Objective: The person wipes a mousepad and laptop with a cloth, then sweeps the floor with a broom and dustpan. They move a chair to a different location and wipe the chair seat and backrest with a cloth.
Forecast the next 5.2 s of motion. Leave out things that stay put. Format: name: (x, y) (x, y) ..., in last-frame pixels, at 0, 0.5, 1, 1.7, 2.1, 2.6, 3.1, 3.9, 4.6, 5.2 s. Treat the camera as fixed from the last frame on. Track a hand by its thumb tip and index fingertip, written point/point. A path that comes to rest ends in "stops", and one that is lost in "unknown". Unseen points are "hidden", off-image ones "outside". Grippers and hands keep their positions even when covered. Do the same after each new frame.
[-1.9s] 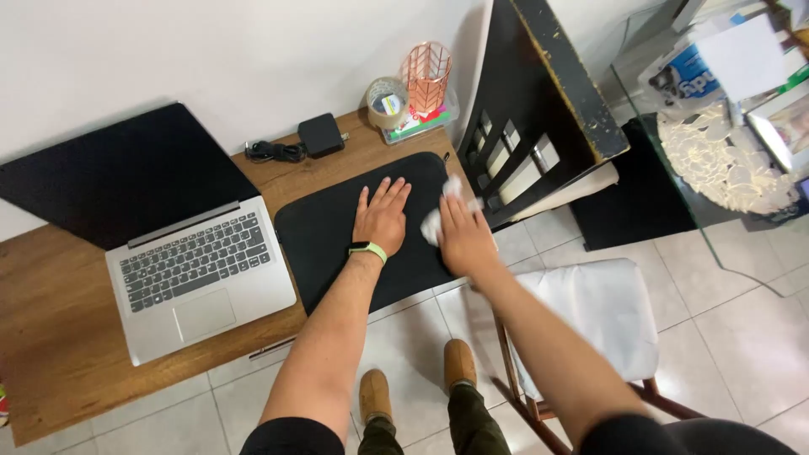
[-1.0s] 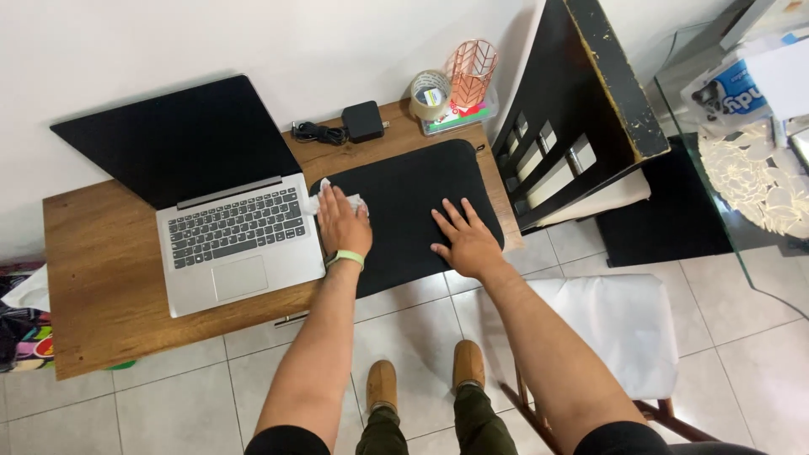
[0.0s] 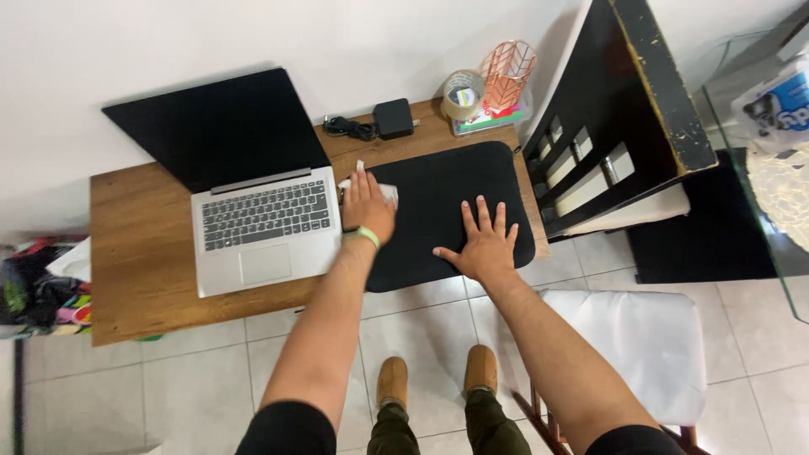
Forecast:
white cleaning cloth: (368, 187) (428, 246) (362, 285) (377, 271) hidden hidden hidden hidden hidden hidden
black and pink patterned laptop sleeve: (440, 215) (440, 215) (440, 215) (440, 215) (440, 215) (436, 227) (423, 197) stops
left hand: (394, 201)/(370, 173) (454, 271)/(454, 248) (368, 308)/(375, 280) (386, 294)/(393, 273) (347, 272)/(354, 266) (364, 203)/(365, 174) (381, 199)/(383, 188) (372, 263)/(371, 245) (489, 203)/(509, 199) (498, 185)/(500, 189)
right hand: (434, 249)/(465, 204) (460, 235)/(465, 207) (461, 241)/(463, 211) (438, 294)/(434, 248) (442, 275)/(448, 245) (420, 235)/(435, 213) (416, 144)/(449, 158) (504, 222)/(521, 215) (501, 220)/(506, 197) (514, 210)/(516, 203)

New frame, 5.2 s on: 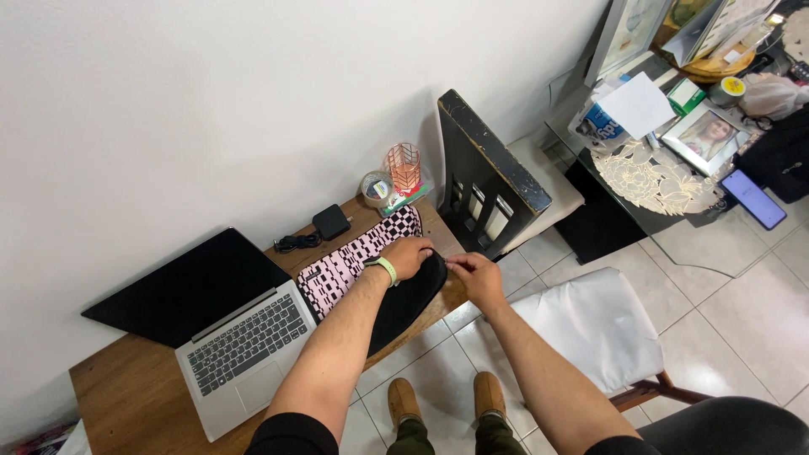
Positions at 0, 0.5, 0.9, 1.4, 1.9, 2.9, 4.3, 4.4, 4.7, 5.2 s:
white cleaning cloth: hidden hidden hidden hidden hidden hidden hidden hidden (309, 400) outside
black and pink patterned laptop sleeve: (375, 279) (385, 281) (407, 257) (407, 246) (389, 256) (392, 274) (398, 269) stops
left hand: (430, 251)/(433, 252) (433, 259)/(443, 252) (420, 219)/(423, 209) (345, 199)/(343, 197) (289, 228)/(292, 229) (374, 326)/(362, 301) (394, 357)/(395, 341) (400, 354)/(401, 339) (322, 418)/(322, 398) outside
right hand: (449, 265)/(448, 259) (450, 263)/(448, 258) (458, 249)/(458, 241) (479, 249)/(472, 243) (498, 230)/(496, 229) (442, 278)/(434, 249) (413, 318)/(408, 285) (415, 316)/(410, 285) (346, 384)/(341, 375) (269, 441)/(270, 426)

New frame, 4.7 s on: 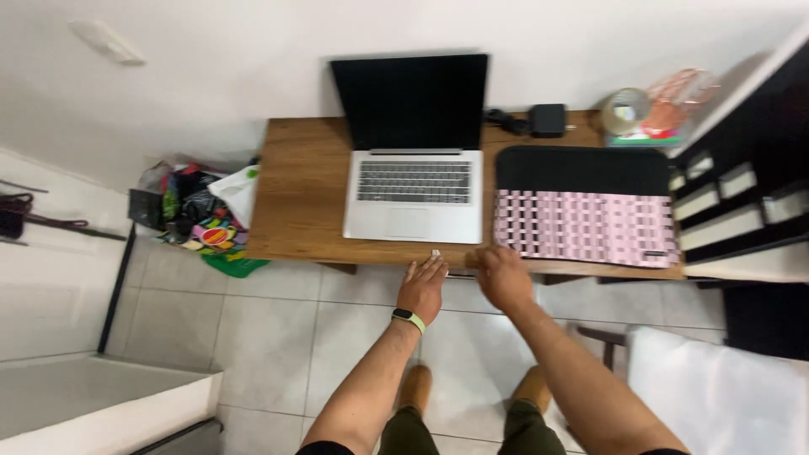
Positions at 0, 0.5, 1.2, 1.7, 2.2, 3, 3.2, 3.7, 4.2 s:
white cleaning cloth: (436, 258) (269, 243) (317, 249) (336, 145) (426, 78) (400, 52) (414, 50) (478, 41) (390, 54)
left hand: (438, 279)/(447, 265) (272, 247)/(272, 237) (317, 268)/(329, 252) (339, 148)/(337, 138) (420, 80)/(424, 79) (401, 65)/(407, 62) (415, 65)/(422, 59) (468, 70)/(474, 62) (387, 69)/(392, 65)
right hand: (479, 266)/(479, 256) (388, 265)/(393, 256) (393, 268)/(394, 253) (420, 209)/(447, 185) (428, 202)/(451, 185) (427, 201)/(449, 185) (426, 201)/(448, 186) (426, 198)/(446, 184) (423, 203)/(442, 188)

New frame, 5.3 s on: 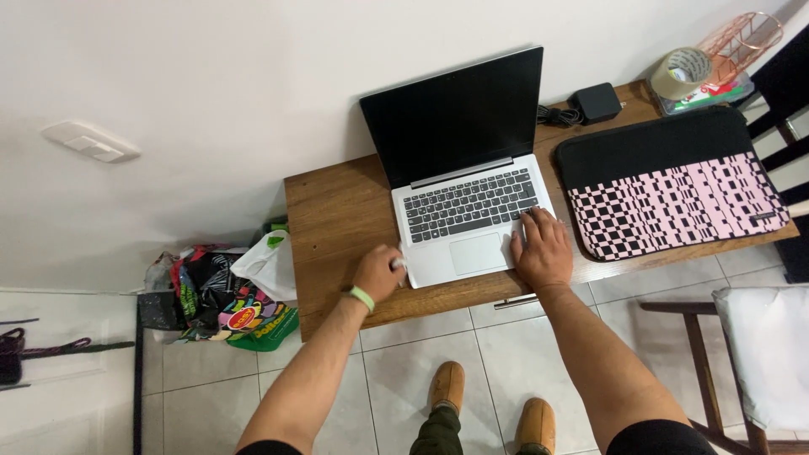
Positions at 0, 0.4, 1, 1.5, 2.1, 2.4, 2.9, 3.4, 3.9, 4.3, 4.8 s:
white cleaning cloth: (399, 263) (384, 209) (407, 185) (364, 180) (305, 268) (371, 256) (364, 324) (461, 301) (732, 403) outside outside
left hand: (403, 271)/(402, 265) (385, 222)/(384, 205) (404, 192)/(416, 188) (370, 171)/(369, 169) (304, 281)/(300, 256) (370, 267)/(369, 242) (362, 338)/(360, 318) (459, 316)/(456, 292) (723, 411)/(724, 391) outside outside
right hand: (514, 232)/(523, 213) (511, 237)/(523, 217) (512, 235)/(526, 214) (510, 238)/(527, 217) (521, 239)/(550, 221) (509, 295)/(540, 271) outside/(664, 442) outside outside outside outside

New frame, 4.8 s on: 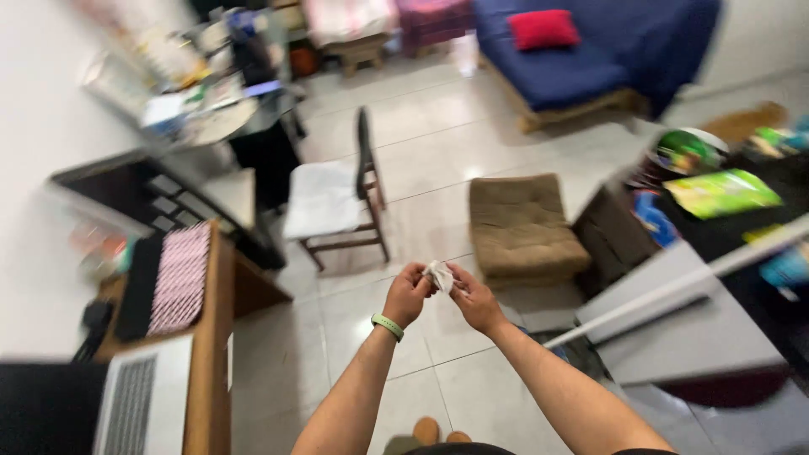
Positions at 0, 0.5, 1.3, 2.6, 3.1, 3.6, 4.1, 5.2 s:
white cleaning cloth: (439, 276) (587, 326) (693, 351) hidden hidden hidden hidden hidden
white-handled broom: hidden (685, 282) (685, 282) (592, 272) (450, 240) (318, 280) (272, 281) (232, 258)
left hand: (430, 277)/(433, 272) (541, 302)/(547, 298) (680, 282)/(687, 279) (722, 212)/(695, 162) (458, 150)/(463, 182) (247, 184)/(259, 227) (223, 228)/(232, 264) (178, 167)/(195, 201)
right hand: (445, 285)/(447, 264) (589, 329)/(591, 316) (696, 357)/(694, 350) (592, 267)/(590, 283) (431, 250)/(440, 254) (312, 293)/(338, 300) (271, 289)/(280, 292) (225, 285)/(249, 280)

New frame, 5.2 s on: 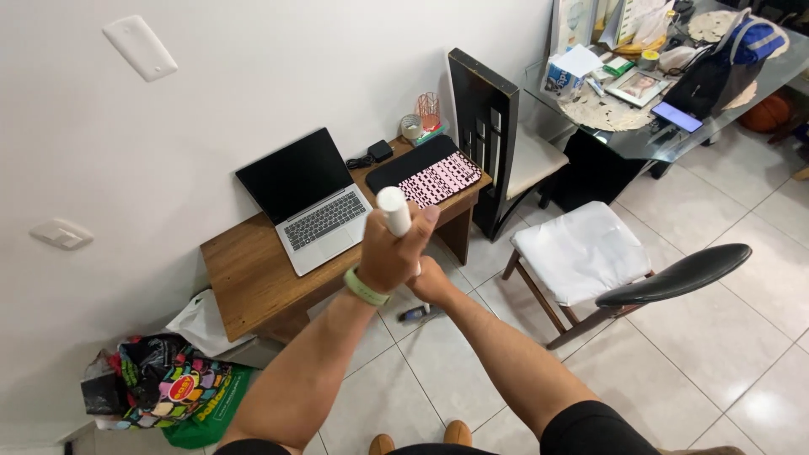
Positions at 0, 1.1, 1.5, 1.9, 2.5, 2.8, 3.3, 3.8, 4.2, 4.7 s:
white-handled broom: (415, 268) (330, 347) (241, 377) (263, 410) (253, 440) outside outside (436, 379) (470, 334) (455, 341)
left hand: (438, 213)/(415, 246) (348, 375)/(343, 386) (223, 371)/(225, 396) (275, 398)/(262, 427) (269, 413)/(264, 439) (271, 430)/outside (354, 420)/outside (461, 346)/(457, 381) (491, 300)/(477, 329) (484, 274)/(461, 314)
right hand: (395, 268)/(411, 284) (349, 314)/(357, 312) (331, 342)/(333, 337) (318, 352)/(321, 348) (290, 378)/(297, 375) (261, 409)/(286, 410) (332, 381)/(345, 382) (378, 328)/(389, 326) (417, 298)/(431, 310) (430, 293)/(443, 312)

